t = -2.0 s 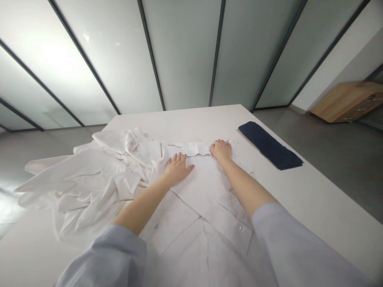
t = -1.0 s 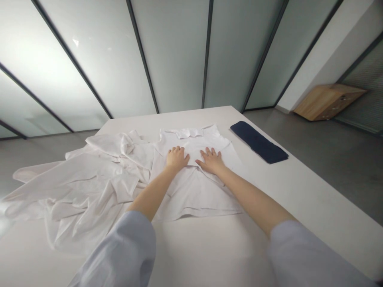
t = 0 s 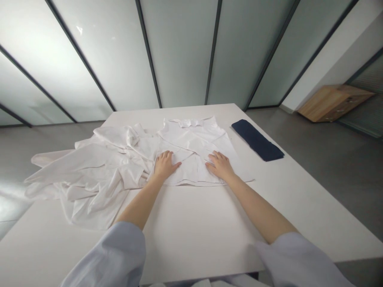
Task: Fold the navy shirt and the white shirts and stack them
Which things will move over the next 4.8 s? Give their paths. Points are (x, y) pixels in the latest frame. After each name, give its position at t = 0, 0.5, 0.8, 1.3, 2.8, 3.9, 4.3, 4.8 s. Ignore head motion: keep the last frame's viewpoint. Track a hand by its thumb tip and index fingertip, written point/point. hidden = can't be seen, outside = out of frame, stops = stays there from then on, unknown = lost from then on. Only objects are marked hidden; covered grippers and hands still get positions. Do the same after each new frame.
white shirt: (193, 150) (194, 149) (192, 149) (193, 149) (195, 149) (195, 146) (204, 159) (198, 160)
left hand: (179, 163)/(173, 154) (189, 178)/(191, 172) (190, 183)/(192, 176) (191, 181)/(196, 182) (193, 182)/(191, 180) (155, 175)/(164, 168) (144, 164)/(149, 162) (159, 134)/(157, 132)
right hand: (208, 164)/(208, 157) (201, 177)/(199, 177) (204, 181)/(200, 179) (204, 174)/(201, 175) (196, 189)/(199, 177) (244, 171)/(235, 167) (284, 153)/(279, 152) (233, 135)/(237, 131)

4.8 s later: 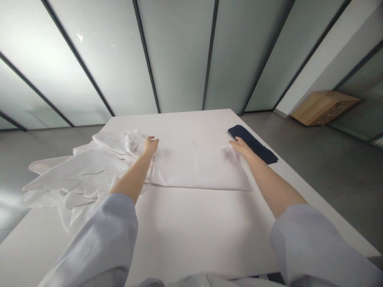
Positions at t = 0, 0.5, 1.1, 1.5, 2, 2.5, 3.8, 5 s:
white shirt: (196, 165) (195, 163) (194, 161) (195, 161) (194, 156) (195, 168) (192, 171) (193, 174)
left hand: (158, 140)/(155, 137) (178, 174)/(174, 165) (174, 171)/(167, 161) (176, 171)/(179, 165) (185, 177)/(182, 167) (186, 179)/(184, 168) (174, 168)/(171, 161) (177, 167)/(177, 155)
right hand: (229, 140)/(233, 136) (210, 170)/(213, 161) (219, 163)/(219, 159) (209, 169)/(206, 165) (200, 168)/(198, 161) (209, 161)/(211, 157) (209, 160)/(210, 158) (213, 162)/(208, 154)

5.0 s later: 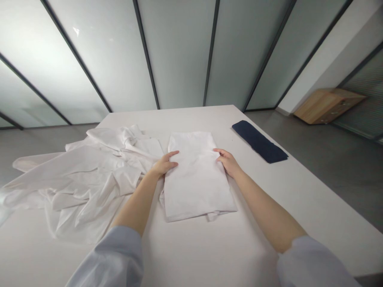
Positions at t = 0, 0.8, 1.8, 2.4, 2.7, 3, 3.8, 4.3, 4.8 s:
white shirt: (195, 172) (195, 163) (191, 154) (193, 157) (192, 157) (191, 156) (192, 163) (194, 162) (191, 164)
left hand: (178, 165)/(178, 152) (174, 150)/(175, 148) (167, 172)/(174, 162) (168, 169)/(174, 163) (168, 168)/(174, 163) (170, 160)/(170, 164) (168, 163)/(166, 161) (187, 163)/(183, 152) (190, 164)/(185, 155)
right hand: (218, 159)/(212, 151) (219, 147)/(214, 145) (217, 169)/(210, 161) (213, 172)/(209, 162) (214, 169)/(210, 164) (217, 160)/(215, 162) (215, 160)/(216, 160) (201, 159)/(200, 149) (194, 162)/(192, 154)

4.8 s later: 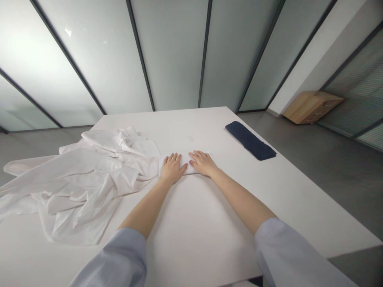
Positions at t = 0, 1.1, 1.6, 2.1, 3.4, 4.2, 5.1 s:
white shirt: (187, 164) (218, 155) (242, 138) hidden (254, 137) stops
left hand: (186, 164)/(182, 156) (173, 156)/(166, 147) (173, 157)/(166, 148) (173, 158)/(167, 149) (174, 159)/(173, 153) (179, 163)/(179, 161) (179, 164)/(179, 161)
right hand: (190, 162)/(188, 155) (222, 155)/(224, 151) (243, 134)/(250, 135) unknown

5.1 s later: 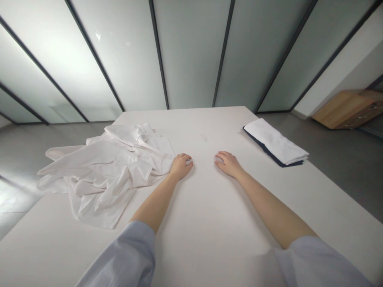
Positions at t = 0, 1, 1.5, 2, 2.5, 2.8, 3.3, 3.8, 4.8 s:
white shirt: (126, 157) (126, 157) (126, 157) (136, 152) (188, 172) (193, 170) (206, 153) (201, 153) (200, 139)
left hand: (191, 162)/(191, 160) (191, 163)/(192, 160) (175, 161)/(176, 152) (147, 132)/(155, 131) (215, 172)/(208, 164) (221, 178)/(215, 164) (199, 165)/(204, 163) (186, 159)/(184, 159) (182, 160)/(182, 155)
right hand: (216, 162)/(214, 157) (217, 161)/(214, 157) (216, 160)/(214, 157) (216, 160)/(214, 158) (232, 149)/(230, 148) (230, 148)/(227, 145) (222, 156)/(223, 155) (214, 161)/(220, 165) (232, 154)/(234, 144)

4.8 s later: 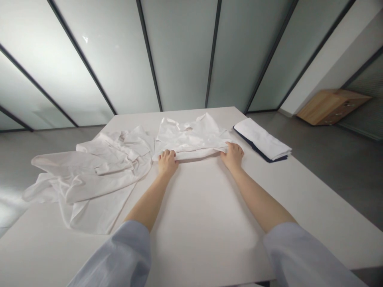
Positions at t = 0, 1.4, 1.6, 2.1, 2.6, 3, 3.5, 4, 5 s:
white shirt: (193, 140) (197, 145) (197, 152) (194, 153) (193, 156) (194, 162) (193, 163) (193, 172) (201, 170)
left hand: (176, 161)/(176, 157) (166, 155)/(163, 160) (169, 159)/(169, 165) (179, 163)/(179, 159) (182, 172)/(175, 159) (180, 181)/(174, 170) (174, 164)/(175, 160) (189, 153)/(187, 154) (179, 160)/(177, 153)
right hand: (224, 153)/(225, 143) (243, 139)/(241, 139) (242, 144)/(244, 143) (215, 159)/(217, 156) (214, 163)/(217, 154) (216, 171)/(218, 163) (221, 156)/(223, 142) (192, 147)/(187, 139) (257, 132)/(258, 126)

